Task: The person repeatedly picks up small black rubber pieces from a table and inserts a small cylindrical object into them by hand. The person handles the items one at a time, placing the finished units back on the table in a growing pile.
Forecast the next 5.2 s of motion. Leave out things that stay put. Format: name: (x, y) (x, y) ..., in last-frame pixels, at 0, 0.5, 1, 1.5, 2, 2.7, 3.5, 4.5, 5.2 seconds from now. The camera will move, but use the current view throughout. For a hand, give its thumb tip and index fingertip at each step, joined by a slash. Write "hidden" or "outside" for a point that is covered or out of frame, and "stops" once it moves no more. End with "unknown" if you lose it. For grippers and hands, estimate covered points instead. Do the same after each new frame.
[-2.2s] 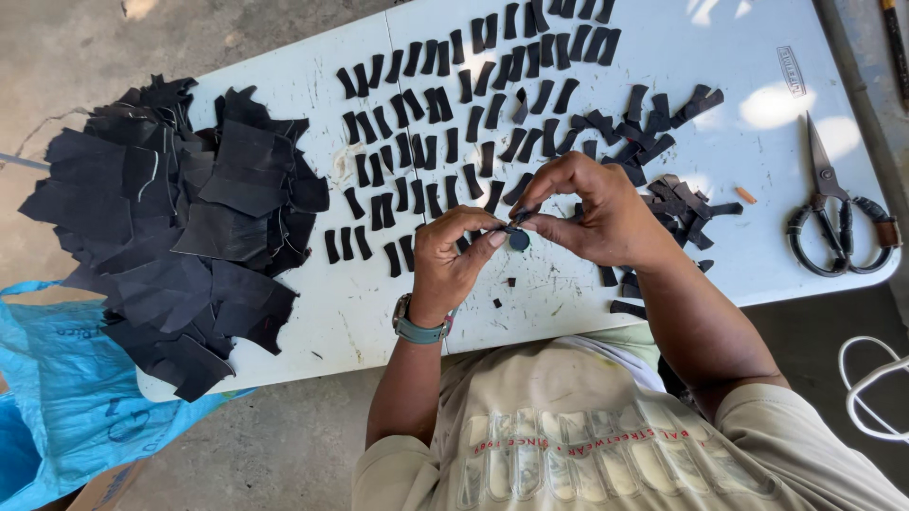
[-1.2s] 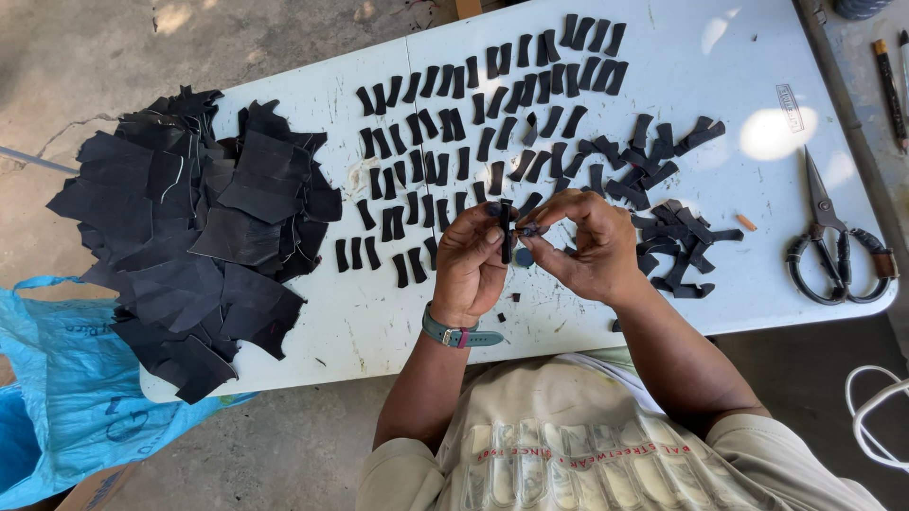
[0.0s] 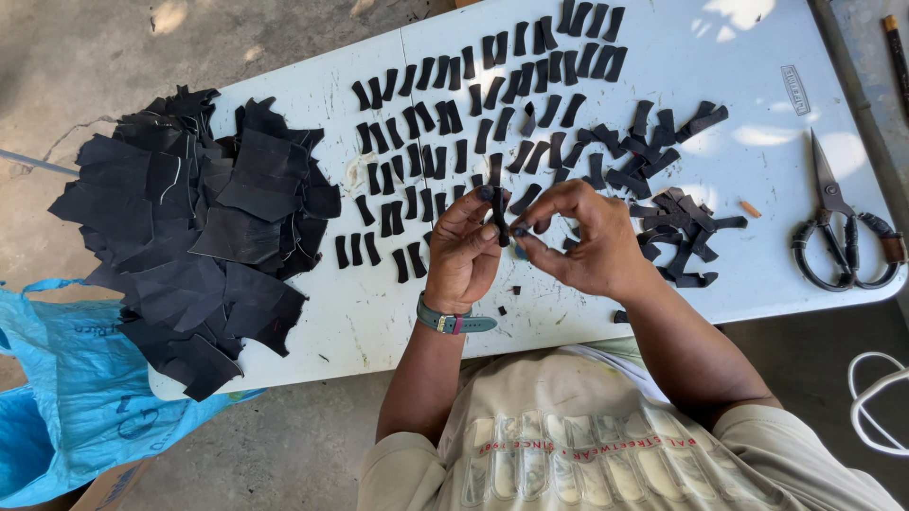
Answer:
small dark-stained applicator: (520, 230) (528, 238) (531, 192) (542, 218) (563, 214) (725, 178) (553, 229) (542, 243) (543, 202)
small black rubber strip: (500, 217) (504, 218) (505, 225) (370, 214) (374, 207) (352, 220) stops
small black rubber strip: hidden hidden hidden hidden hidden hidden (499, 230) (483, 244) (492, 217)
left hand: (494, 231)/(484, 194) (495, 234)/(488, 195) (497, 244)/(492, 206) (366, 204)/(357, 191) (367, 209)/(357, 196) (637, 238)/(624, 227) (495, 224)/(498, 219) (484, 246)/(470, 243) (492, 219)/(481, 209)
right hand: (522, 240)/(540, 213) (527, 250)/(547, 225) (536, 202)/(563, 177) (548, 227)/(567, 208) (569, 223)/(582, 208) (721, 185)/(748, 172) (555, 234)/(550, 223) (540, 244)/(532, 236) (552, 210)/(550, 197)

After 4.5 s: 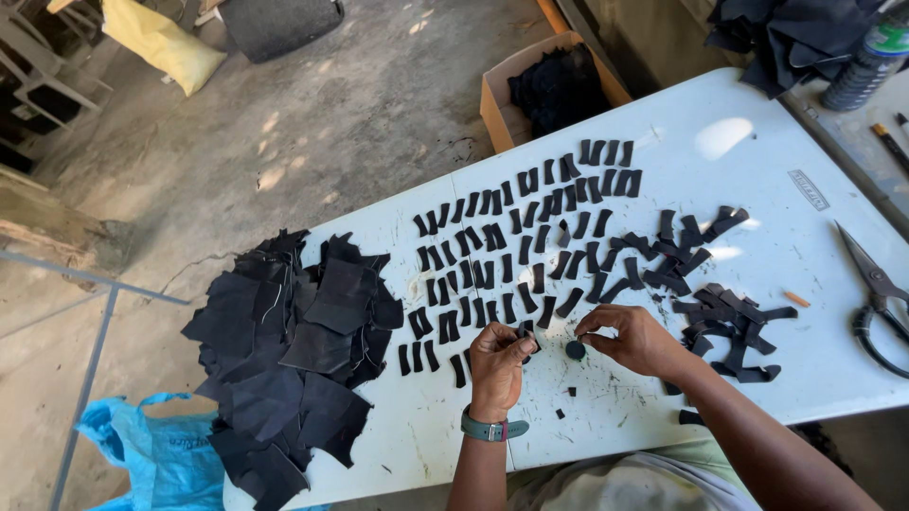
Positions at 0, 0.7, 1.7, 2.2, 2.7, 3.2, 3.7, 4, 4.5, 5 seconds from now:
small dark-stained applicator: (582, 338) (578, 299) (564, 312) (560, 300) (553, 312) (555, 312) (579, 335) (585, 330) (559, 306) (553, 313)
small black rubber strip: (527, 342) (533, 315) (532, 322) (543, 321) (540, 317) (542, 324) (536, 314) (534, 319) stops
left hand: (528, 344)/(515, 342) (533, 317)/(523, 308) (534, 329)/(513, 322) (537, 331)/(525, 306) (534, 329)/(522, 301) (535, 337)/(528, 306) (534, 321)/(513, 290) (534, 323)/(508, 295) (543, 329)/(539, 321) (540, 328)/(536, 321)
right hand: (581, 339)/(572, 332) (586, 306)/(583, 295) (570, 320)/(569, 290) (562, 310)/(575, 279) (554, 321)/(571, 297) (556, 318)/(574, 297) (584, 339)/(583, 307) (589, 332)/(588, 303) (570, 312)/(567, 296) (557, 319)/(561, 291)

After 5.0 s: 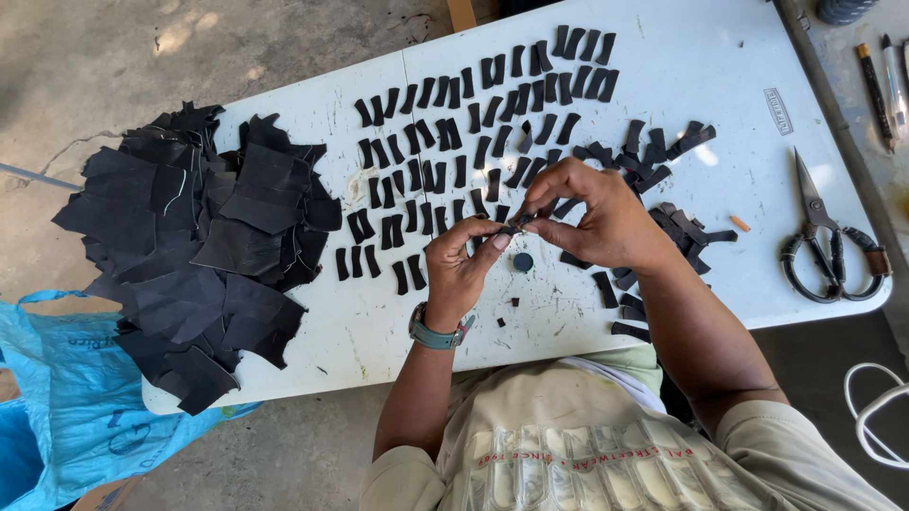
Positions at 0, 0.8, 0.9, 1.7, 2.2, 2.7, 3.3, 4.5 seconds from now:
small dark-stained applicator: (524, 221) (539, 205) (535, 210) (518, 215) (525, 256) (532, 217) (524, 209) (578, 199)
small black rubber strip: (501, 231) (498, 232) (499, 232) (506, 238) (499, 229) (490, 220) (494, 213) (396, 288)
left hand: (506, 237)/(503, 229) (495, 236)/(478, 215) (493, 234)/(485, 213) (499, 250)/(490, 216) (493, 242)/(481, 207) (488, 229)/(480, 204) (489, 219)/(486, 207) (387, 287)/(372, 275)
right hand: (528, 228)/(537, 196) (545, 213)/(546, 203) (543, 219)/(544, 209) (525, 219)/(530, 207) (525, 262)/(540, 233) (539, 225)/(542, 211) (523, 218)/(550, 196) (576, 208)/(605, 189)

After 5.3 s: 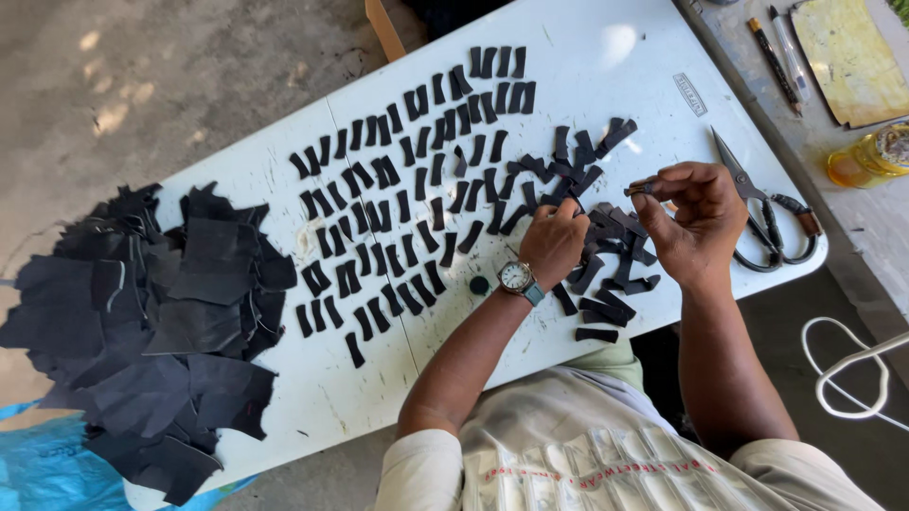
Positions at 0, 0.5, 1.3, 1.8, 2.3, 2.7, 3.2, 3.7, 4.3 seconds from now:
small dark-stained applicator: (641, 187) (613, 183) (468, 280) (477, 249) (451, 271) (461, 265) (461, 259) (457, 254) (456, 251)
small black rubber strip: hidden (537, 205) (419, 275) (426, 273) (433, 278) (436, 274) (445, 266) (446, 272) (448, 274)
left hand: (581, 224)/(580, 230) (547, 216)/(543, 204) (419, 272)/(413, 262) (429, 282)/(417, 265) (452, 284)/(422, 270) (441, 281)/(418, 276) (440, 279)/(429, 251) (442, 287)/(429, 255) (445, 289)/(431, 255)
right hand: (640, 195)/(668, 176) (612, 193)/(629, 180) (472, 279)/(466, 276) (485, 253)/(480, 238) (459, 278)/(457, 243) (472, 274)/(468, 242) (468, 270)/(474, 247) (460, 262)/(478, 235) (457, 259)/(472, 234)

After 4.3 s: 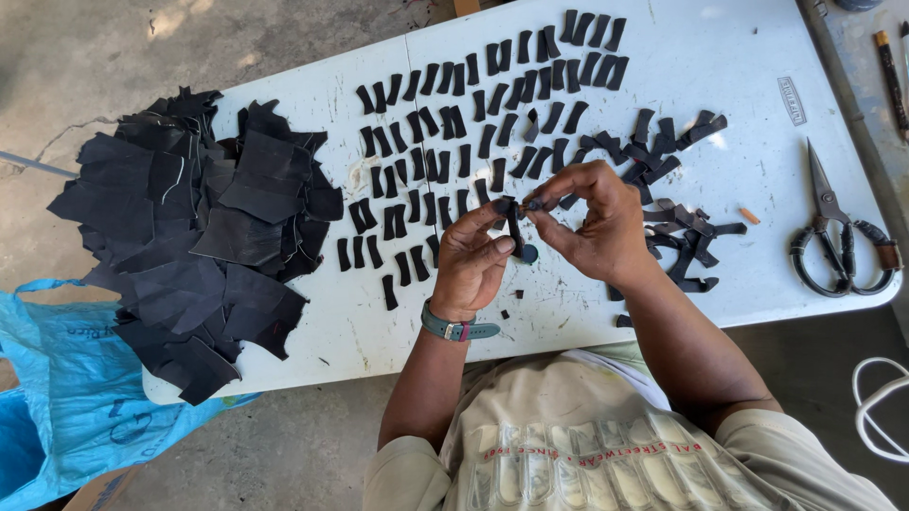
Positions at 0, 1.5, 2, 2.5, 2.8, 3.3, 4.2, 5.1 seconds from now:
small dark-stained applicator: (533, 204) (530, 253) (542, 246) (533, 214) (526, 219) (536, 214) (541, 229) (544, 201)
small black rubber strip: (514, 229) (503, 214) (506, 218) (508, 229) (502, 231) (507, 224) (510, 228) (519, 233)
left hand: (508, 244)/(501, 207) (497, 228)/(485, 188) (508, 229)/(486, 189) (515, 237)/(514, 227) (514, 236)/(511, 226) (503, 233)/(504, 223) (500, 229)/(489, 202) (510, 243)/(503, 208)
right hand: (531, 214)/(556, 189) (533, 269)/(545, 239) (543, 258)/(551, 224) (540, 221)/(544, 194) (532, 227)/(541, 192) (537, 226)/(553, 198) (541, 242)/(562, 217) (541, 215)/(574, 196)

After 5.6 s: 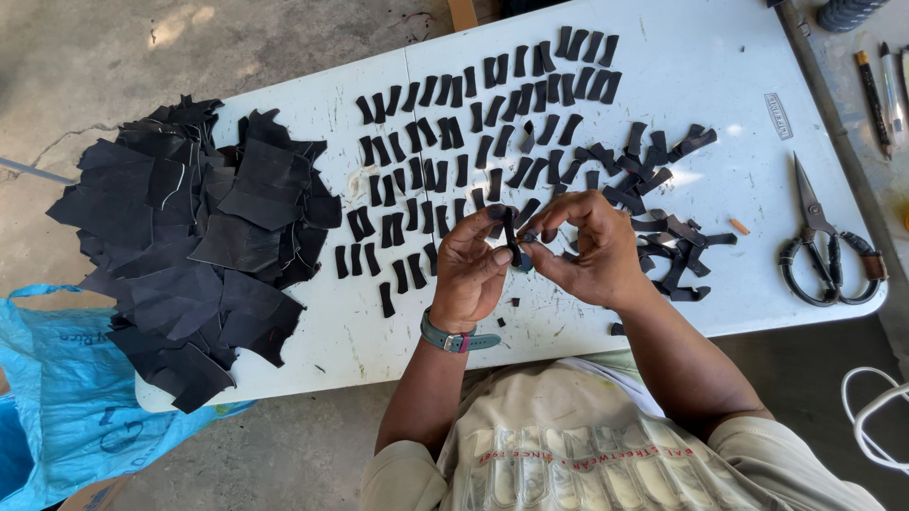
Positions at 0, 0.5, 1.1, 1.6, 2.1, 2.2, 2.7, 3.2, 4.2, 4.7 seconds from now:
small dark-stained applicator: (528, 238) (531, 246) (540, 253) (541, 202) (563, 220) (558, 225) (504, 255) (514, 251) (693, 191) (724, 193)
small black rubber strip: (511, 237) (510, 230) (509, 230) (515, 237) (424, 251) (401, 261) (371, 286) (372, 292) stops
left hand: (505, 255)/(498, 213) (509, 259)/(496, 204) (509, 258)/(496, 204) (515, 264)/(503, 212) (406, 264)/(405, 243) (375, 269)/(382, 251) (343, 277)/(365, 271) (364, 273)/(369, 269) (549, 250)/(535, 249) (627, 221)/(631, 222)
right hand: (529, 245)/(557, 222) (532, 257)/(556, 226) (542, 268)/(566, 242) (538, 215)/(569, 197) (568, 229)/(595, 209) (560, 232)/(587, 213) (509, 265)/(528, 242) (517, 258)/(534, 237) (688, 198)/(719, 186) (720, 199)/(749, 190)

